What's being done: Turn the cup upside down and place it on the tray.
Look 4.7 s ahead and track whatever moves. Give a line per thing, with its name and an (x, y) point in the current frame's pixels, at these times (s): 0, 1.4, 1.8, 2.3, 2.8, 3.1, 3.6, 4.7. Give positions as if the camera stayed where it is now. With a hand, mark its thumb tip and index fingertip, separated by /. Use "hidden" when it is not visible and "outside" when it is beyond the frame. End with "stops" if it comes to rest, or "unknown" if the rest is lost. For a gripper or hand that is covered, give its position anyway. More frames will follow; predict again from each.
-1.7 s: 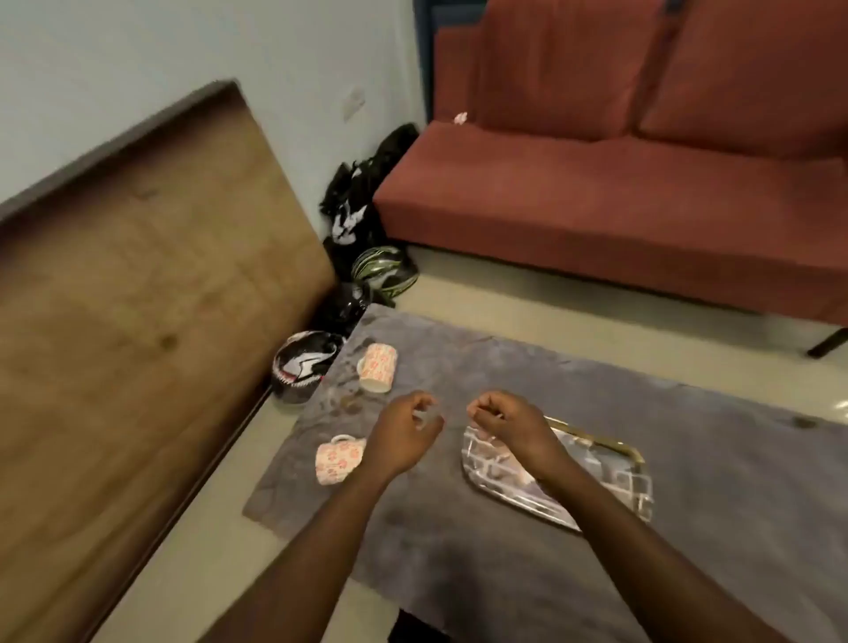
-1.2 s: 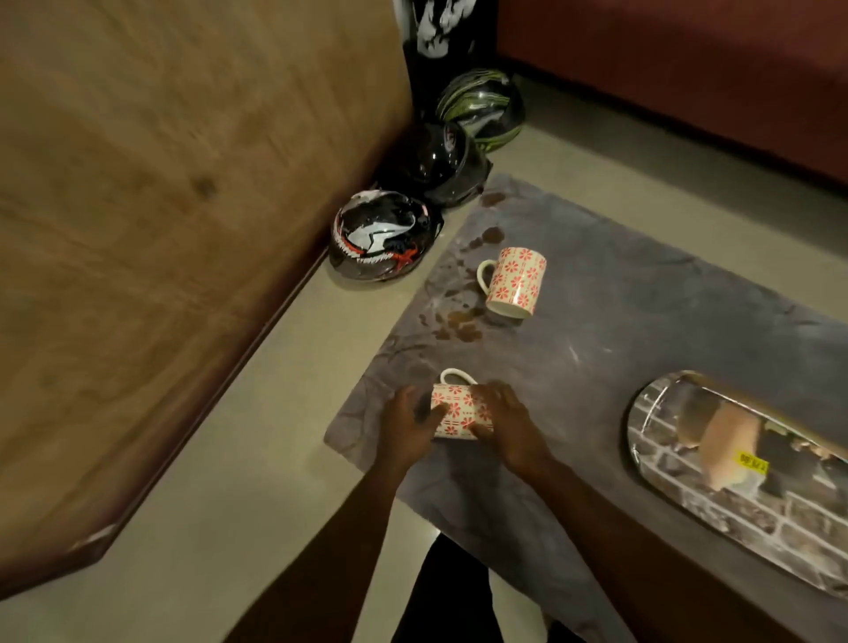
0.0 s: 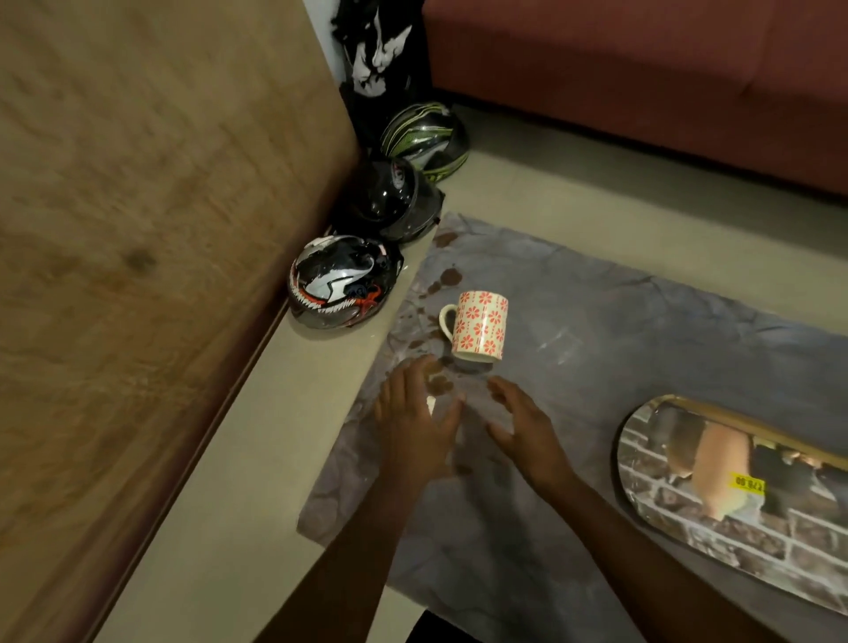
white mug with red flowers: hidden (411, 445) (411, 445) (411, 445) (411, 445) (411, 445) (411, 445) (516, 412)
white mug with red flowers: (478, 326) (446, 357) (444, 354) (444, 354) (444, 354) (444, 354) (444, 354) (554, 371)
shiny patterned tray: (742, 493) (742, 493) (742, 493) (736, 489) (710, 472) (595, 416) (594, 427) (594, 434)
left hand: (463, 395)/(428, 358) (463, 388)/(449, 324) (592, 401)/(582, 348) (672, 469)/(638, 418) (607, 457)/(596, 444) (528, 481)/(510, 473) (539, 513)/(525, 533) (539, 441)/(512, 386)
right hand: (481, 420)/(488, 378) (451, 377)/(462, 334) (595, 397)/(598, 365) (767, 556)/(771, 514) (697, 518)/(709, 477) (581, 452)/(586, 410) (548, 444)/(552, 402) (548, 388)/(553, 338)

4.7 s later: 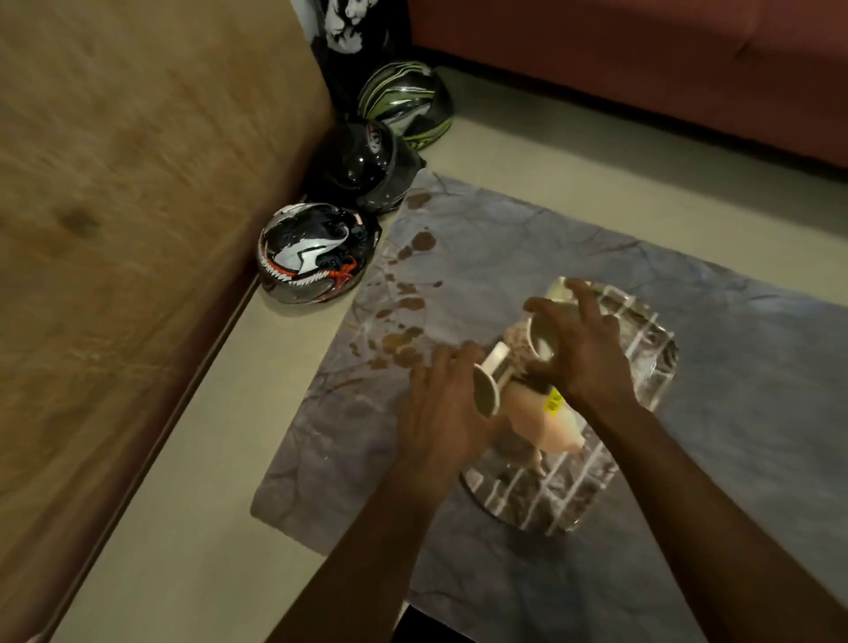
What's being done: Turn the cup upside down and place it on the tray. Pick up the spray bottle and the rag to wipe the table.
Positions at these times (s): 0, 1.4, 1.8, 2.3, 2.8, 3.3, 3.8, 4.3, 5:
white mug with red flowers: (488, 386) (554, 438) (439, 354) (416, 335) (416, 335) hidden hidden hidden hidden
white mug with red flowers: (530, 342) (632, 360) (495, 270) (465, 254) (465, 254) hidden hidden hidden hidden
shiny patterned tray: (570, 408) (576, 402) (460, 327) (434, 315) (589, 397) hidden hidden hidden hidden
left hand: (510, 417)/(481, 356) (513, 364)/(500, 362) (404, 314)/(392, 313) (359, 291)/(361, 286) (764, 453)/(752, 392) outside outside outside outside
right hand: (522, 360)/(529, 304) (630, 435)/(632, 444) (512, 336)/(523, 345) (509, 332)/(517, 340) (817, 507)/(808, 478) outside outside outside outside

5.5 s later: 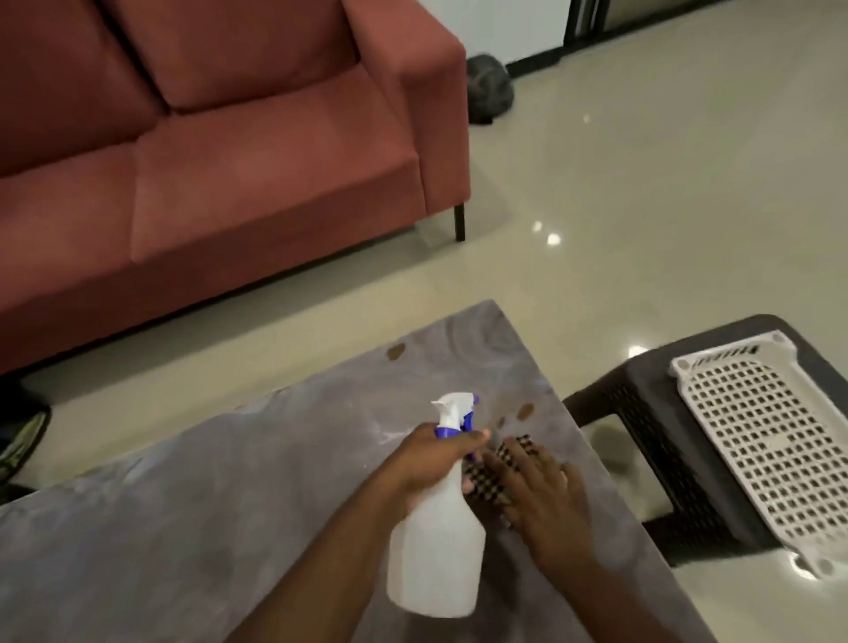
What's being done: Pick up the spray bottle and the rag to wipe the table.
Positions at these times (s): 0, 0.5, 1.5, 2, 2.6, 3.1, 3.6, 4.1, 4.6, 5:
white spray bottle with blue trigger: (440, 517) (412, 463) (354, 469) (387, 561) outside outside outside outside (298, 588) (284, 548)
checkered rag: (506, 472) (490, 449) (482, 338) (482, 454) (649, 574) outside outside (454, 546) (395, 529) (385, 446)
left hand: (484, 440)/(477, 458) (454, 400)/(447, 419) (393, 397)/(385, 415) (428, 470)/(428, 491) (510, 565)/(503, 588) outside outside (326, 569)/(317, 587) (339, 494)/(327, 527) (326, 447)/(321, 478)
right hand: (505, 536)/(495, 476) (462, 491)/(451, 433) (464, 344)/(470, 314) (458, 475)/(450, 438) (635, 589)/(644, 540) outside/(611, 621) outside (423, 567)/(434, 515) (363, 558)/(356, 511) (363, 481)/(350, 435)

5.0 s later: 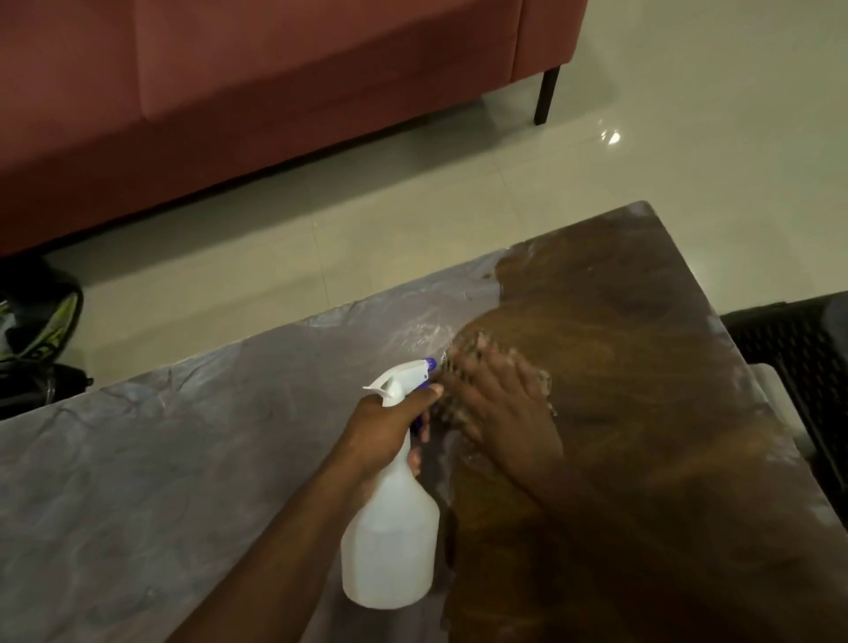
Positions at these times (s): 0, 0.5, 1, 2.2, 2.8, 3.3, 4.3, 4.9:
white spray bottle with blue trigger: (392, 499) (368, 455) (320, 486) outside outside outside outside outside
checkered rag: (490, 379) (471, 342) (462, 309) (503, 538) outside outside outside (353, 597)
left hand: (438, 383)/(432, 421) (405, 350)/(400, 380) (347, 377)/(348, 402) (383, 611)/(381, 606) outside outside outside outside
right hand: (465, 418)/(451, 365) (461, 370)/(444, 324) (453, 328)/(446, 290) (484, 569)/(486, 508) outside outside outside (342, 627)/(336, 569)

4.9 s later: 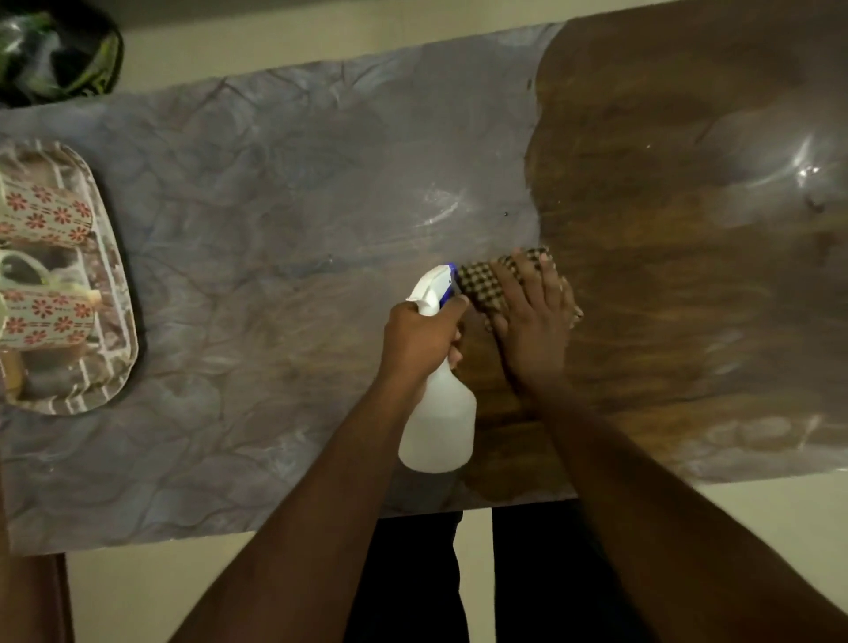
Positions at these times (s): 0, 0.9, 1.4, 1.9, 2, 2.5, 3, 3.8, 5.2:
white spray bottle with blue trigger: (437, 386) (459, 210) (423, 178) (344, 209) (330, 219) (328, 292) (378, 426) (380, 528) (350, 591)
checkered rag: (517, 288) (499, 135) (455, 94) (423, 121) (416, 76) (373, 137) (358, 248) (361, 341) (385, 462)
left hand: (463, 299)/(460, 301) (471, 123)/(474, 143) (433, 88)/(444, 107) (340, 129)/(342, 140) (328, 133)/(336, 143) (332, 214)/(332, 227) (386, 340)/(386, 340) (394, 431)/(392, 443) (349, 507)/(352, 533)
right hand: (500, 311)/(507, 263) (467, 165)/(460, 116) (429, 135)/(414, 100) (418, 152)/(390, 122) (406, 99)/(394, 62) (363, 166)/(349, 125) (364, 277)/(334, 246) (367, 365)/(337, 334) (377, 503)/(347, 483)

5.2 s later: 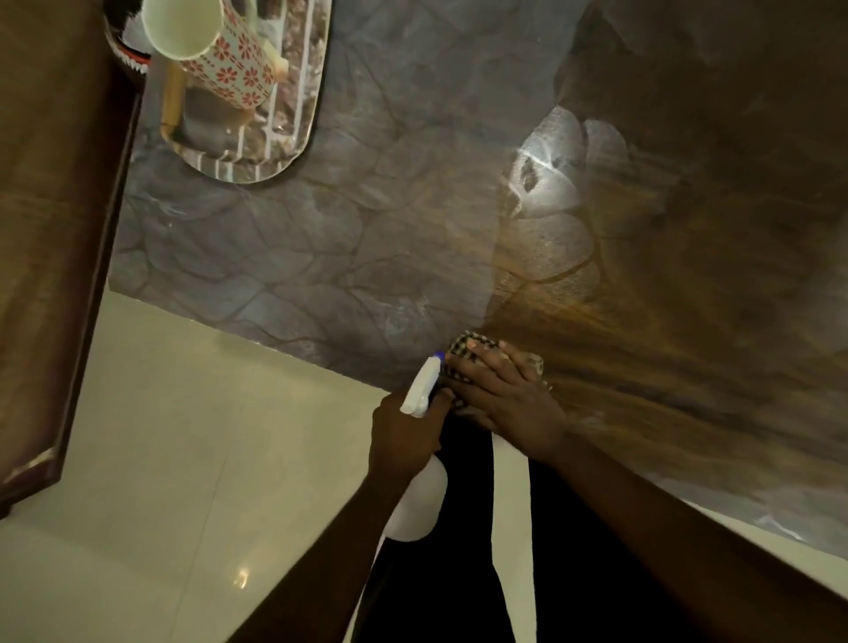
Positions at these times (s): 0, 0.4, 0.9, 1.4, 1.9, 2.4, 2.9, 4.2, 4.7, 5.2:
white spray bottle with blue trigger: (417, 464) (394, 434) (391, 385) (408, 277) (434, 204) (444, 120) (461, 27) (376, 131) (352, 182) (336, 261)
checkered rag: (490, 369) (467, 329) (473, 285) (511, 186) (531, 90) outside outside outside (423, 36) (419, 107)
left hand: (442, 392)/(435, 416) (425, 359)/(418, 380) (429, 307)/(415, 334) (447, 187)/(441, 198) (481, 120)/(481, 130) (497, 10)/(487, 28) outside (418, 26)/(415, 39) (388, 89)/(394, 97) (384, 175)/(389, 154)
right hand: (466, 402)/(445, 370) (441, 361)/(424, 326) (453, 311)/(434, 279) (499, 212)/(489, 170) (509, 116)/(503, 74) (527, 21)/outside outside outside (410, 61)/(399, 32) (410, 143)/(396, 87)

